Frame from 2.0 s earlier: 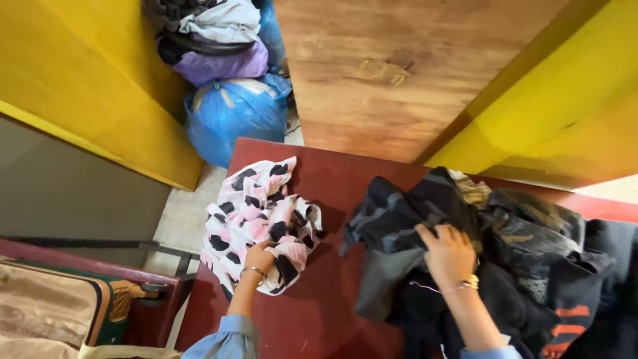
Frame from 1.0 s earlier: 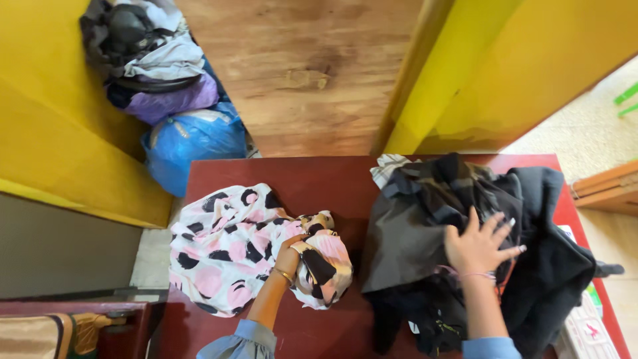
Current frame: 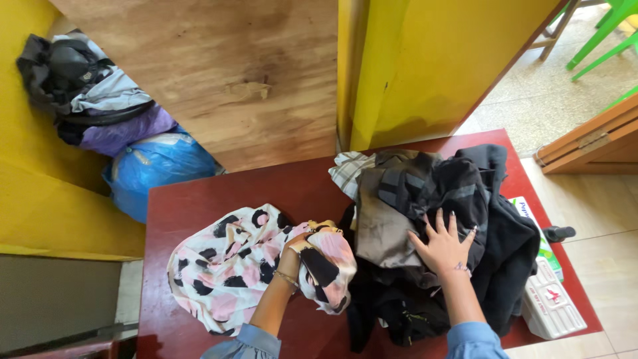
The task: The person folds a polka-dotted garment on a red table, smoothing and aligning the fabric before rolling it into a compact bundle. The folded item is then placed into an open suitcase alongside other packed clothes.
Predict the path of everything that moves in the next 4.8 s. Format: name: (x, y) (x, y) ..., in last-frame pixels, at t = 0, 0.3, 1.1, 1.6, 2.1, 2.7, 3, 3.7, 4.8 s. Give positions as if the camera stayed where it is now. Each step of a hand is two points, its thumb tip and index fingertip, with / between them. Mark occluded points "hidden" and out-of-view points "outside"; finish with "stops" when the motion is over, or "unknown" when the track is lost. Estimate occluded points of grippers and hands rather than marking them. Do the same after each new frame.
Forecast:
pink and black polka-dot shirt: (254, 267) (262, 264) (266, 261) (286, 260) (242, 254) (226, 281) (207, 284) (206, 264) (154, 265)
pile of dark clothes: (439, 239) (436, 239) (436, 237) (434, 220) stops
left hand: (304, 240)/(314, 234) (311, 230)/(321, 231) (311, 227)/(321, 224) (302, 240)/(313, 236) (183, 258)/(191, 255) (135, 294)/(129, 292) (67, 281)/(57, 277) (182, 271)/(186, 257) (45, 336)/(33, 313)
right hand: (408, 237)/(424, 214) (385, 247)/(398, 212) (411, 234)/(414, 213) (332, 253)/(334, 222) (320, 188)/(307, 169) (286, 199)/(275, 190) (269, 216)/(268, 206) (243, 199)/(244, 192) (282, 220)/(283, 217)

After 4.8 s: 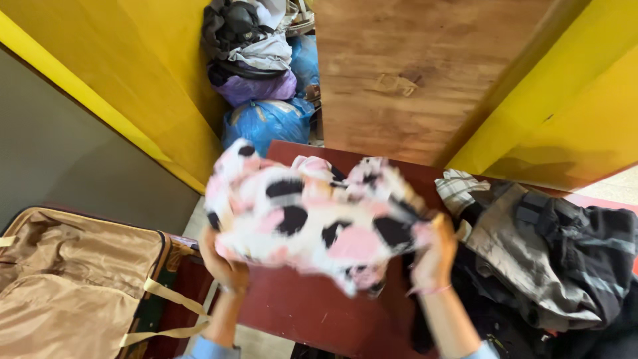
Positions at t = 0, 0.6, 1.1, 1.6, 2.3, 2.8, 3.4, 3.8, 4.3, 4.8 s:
pink and black polka-dot shirt: (317, 221) (316, 254) (331, 140) (333, 220) (327, 244) (324, 234) stops
left hand: (228, 247)/(214, 225) (248, 304)/(264, 303) (190, 141)/(205, 130) (246, 268)/(240, 261) (239, 315)/(219, 304) (304, 269)/(302, 249) (251, 261)/(246, 245) (300, 257)/(301, 238) (291, 248)/(286, 228) (258, 245)/(246, 240)
right hand: (433, 224)/(432, 221) (384, 284)/(372, 281) (504, 105)/(480, 97) (447, 272)/(438, 264) (398, 320)/(406, 334) (325, 270)/(330, 249) (367, 259)/(382, 247) (319, 259)/(322, 240) (322, 247)/(327, 228) (344, 236)/(355, 234)

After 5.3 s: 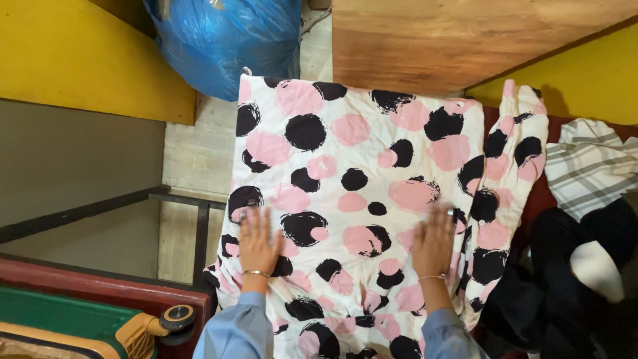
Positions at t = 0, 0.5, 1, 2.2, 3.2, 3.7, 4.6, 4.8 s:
left hand: (281, 230)/(268, 206) (351, 266)/(361, 242) (324, 239)/(317, 230) (270, 196)/(247, 177) (304, 270)/(298, 244) (330, 301)/(331, 275) (312, 304)/(309, 281) (311, 303)/(309, 281)
right hand: (413, 224)/(428, 202) (367, 256)/(374, 231) (368, 257)/(370, 234) (368, 259)/(370, 236) (371, 256)/(374, 231) (383, 252)/(394, 223) (383, 261)/(393, 236) (353, 304)/(343, 275)

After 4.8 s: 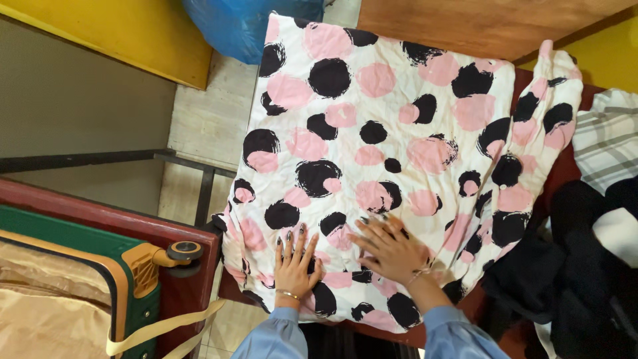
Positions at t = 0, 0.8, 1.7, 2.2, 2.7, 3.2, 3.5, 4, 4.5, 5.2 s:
left hand: (315, 258)/(316, 234) (316, 259)/(316, 235) (317, 258)/(316, 233) (316, 258)/(315, 232) (317, 257)/(315, 231) (317, 256)/(315, 230) (317, 254)/(315, 228) (321, 253)/(319, 229) (280, 249)/(266, 231) (352, 243)/(354, 217)
right hand: (357, 260)/(350, 232) (423, 225)/(435, 201) (382, 267)/(375, 241) (358, 266)/(350, 242) (387, 246)/(392, 227) (407, 222)/(421, 196) (369, 255)/(366, 229) (390, 247)/(400, 220) (434, 249)/(449, 223) (389, 244)/(395, 220)

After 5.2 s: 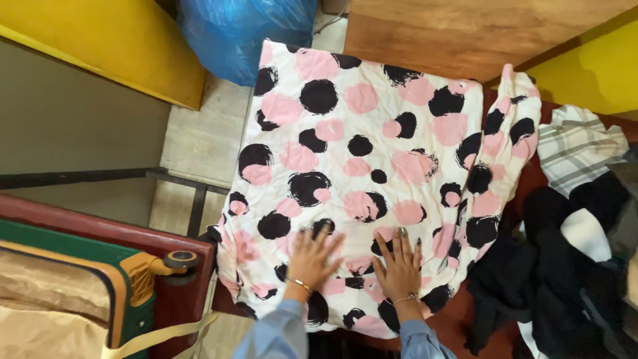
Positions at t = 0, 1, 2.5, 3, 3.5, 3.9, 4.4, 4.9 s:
left hand: (339, 257)/(340, 232) (257, 213)/(237, 196) (294, 251)/(277, 229) (334, 255)/(328, 230) (338, 248)/(330, 226) (273, 257)/(256, 235) (317, 286)/(309, 262) (339, 334)/(346, 317)
right hand: (374, 257)/(379, 234) (376, 258)/(376, 236) (408, 236)/(414, 212) (365, 247)/(360, 224) (356, 244)/(354, 219) (423, 220)/(436, 193) (392, 270)/(394, 245) (363, 333)/(361, 310)

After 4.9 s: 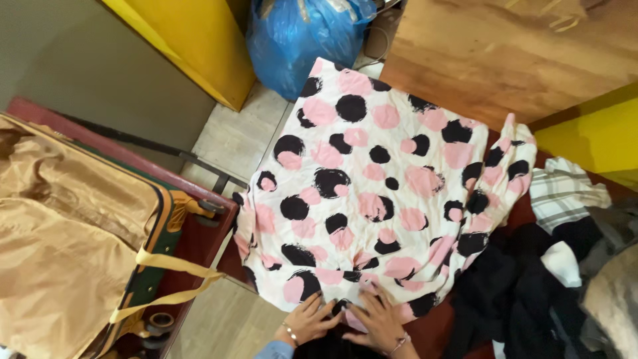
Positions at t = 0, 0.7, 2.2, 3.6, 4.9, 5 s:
pink and black polka-dot shirt: (377, 187) (372, 199) stops
left hand: (327, 325)/(338, 309) (346, 305)/(347, 291) (302, 280)/(306, 258) (302, 247)/(303, 226) (334, 245)/(327, 227) (348, 247)/(349, 224)
right hand: (351, 325)/(354, 303) (359, 330)/(372, 304) (356, 292)/(363, 269) (384, 238)/(389, 219) (369, 234)/(372, 213) (369, 235)/(373, 213)

